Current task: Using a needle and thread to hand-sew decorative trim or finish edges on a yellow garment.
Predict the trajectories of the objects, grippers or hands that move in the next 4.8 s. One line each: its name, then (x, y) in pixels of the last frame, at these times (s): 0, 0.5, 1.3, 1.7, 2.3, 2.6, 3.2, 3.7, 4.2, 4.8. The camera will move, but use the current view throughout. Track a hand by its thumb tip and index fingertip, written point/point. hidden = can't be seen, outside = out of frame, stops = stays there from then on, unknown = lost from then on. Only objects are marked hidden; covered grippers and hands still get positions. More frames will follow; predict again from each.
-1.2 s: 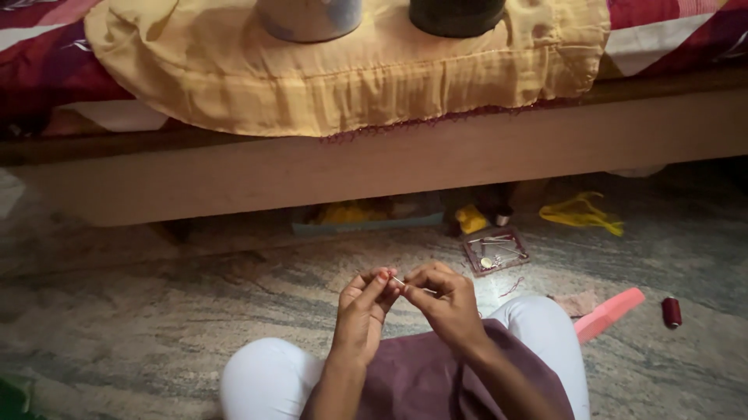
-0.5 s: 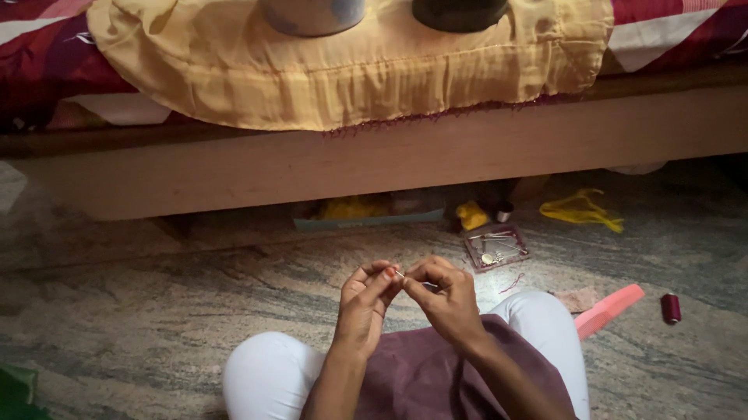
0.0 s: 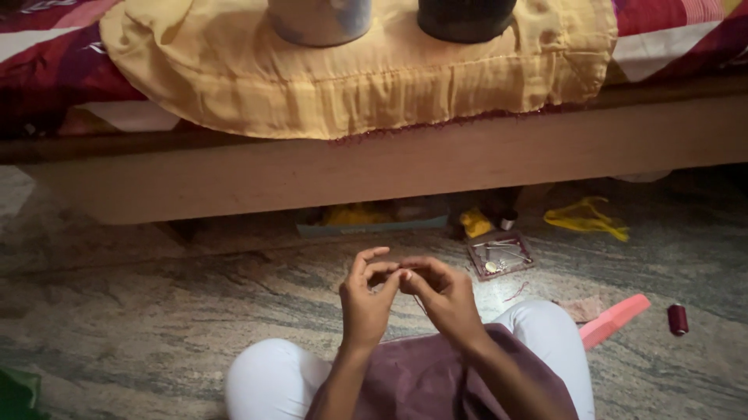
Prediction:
needle with maroon thread: (409, 287) (397, 231) (361, 197) (354, 186) (352, 184) (353, 184) (346, 176) (352, 160) (378, 217) (447, 236)
left hand: (400, 271)/(387, 250) (378, 244)/(372, 229) (345, 163)/(345, 172) (342, 163)/(344, 171) (341, 162)/(345, 168) (342, 160)/(343, 170) (340, 161)/(343, 169) (342, 160)/(343, 165) (345, 195)/(350, 193) (352, 188)/(356, 185)
right hand: (406, 277)/(403, 259) (416, 219)/(412, 217) (366, 194)/(365, 187) (359, 183)/(360, 179) (356, 180)/(360, 177) (355, 180)/(360, 177) (352, 171)/(359, 169) (354, 150)/(352, 150) (395, 226)/(393, 230) (536, 308)/(536, 304)

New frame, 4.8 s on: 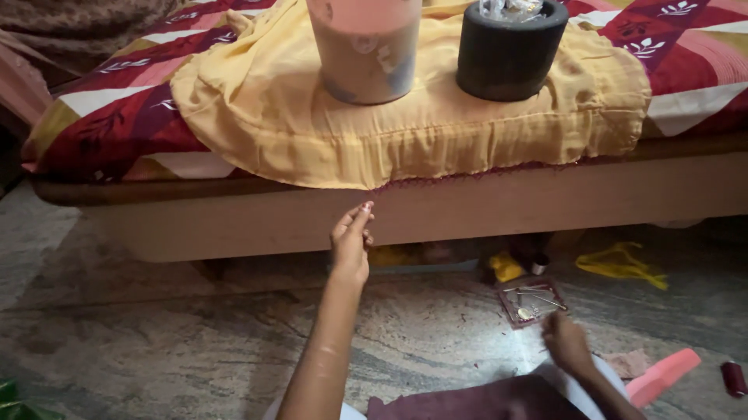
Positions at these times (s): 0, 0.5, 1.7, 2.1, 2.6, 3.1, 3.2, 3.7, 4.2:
needle with maroon thread: (456, 257) (494, 273) (366, 212) (370, 223) stops
left hand: (365, 208)/(369, 206) (361, 203)/(363, 201) (362, 225)/(361, 227) (360, 242)/(356, 240) stops
right hand: (546, 331)/(547, 327) (629, 358)/(633, 351) (480, 252)/(476, 246) (390, 217)/(381, 213) (387, 217)/(378, 216) (382, 217)/(378, 216) (382, 217)/(378, 216) (383, 215)/(379, 214) (382, 222)/(377, 219)

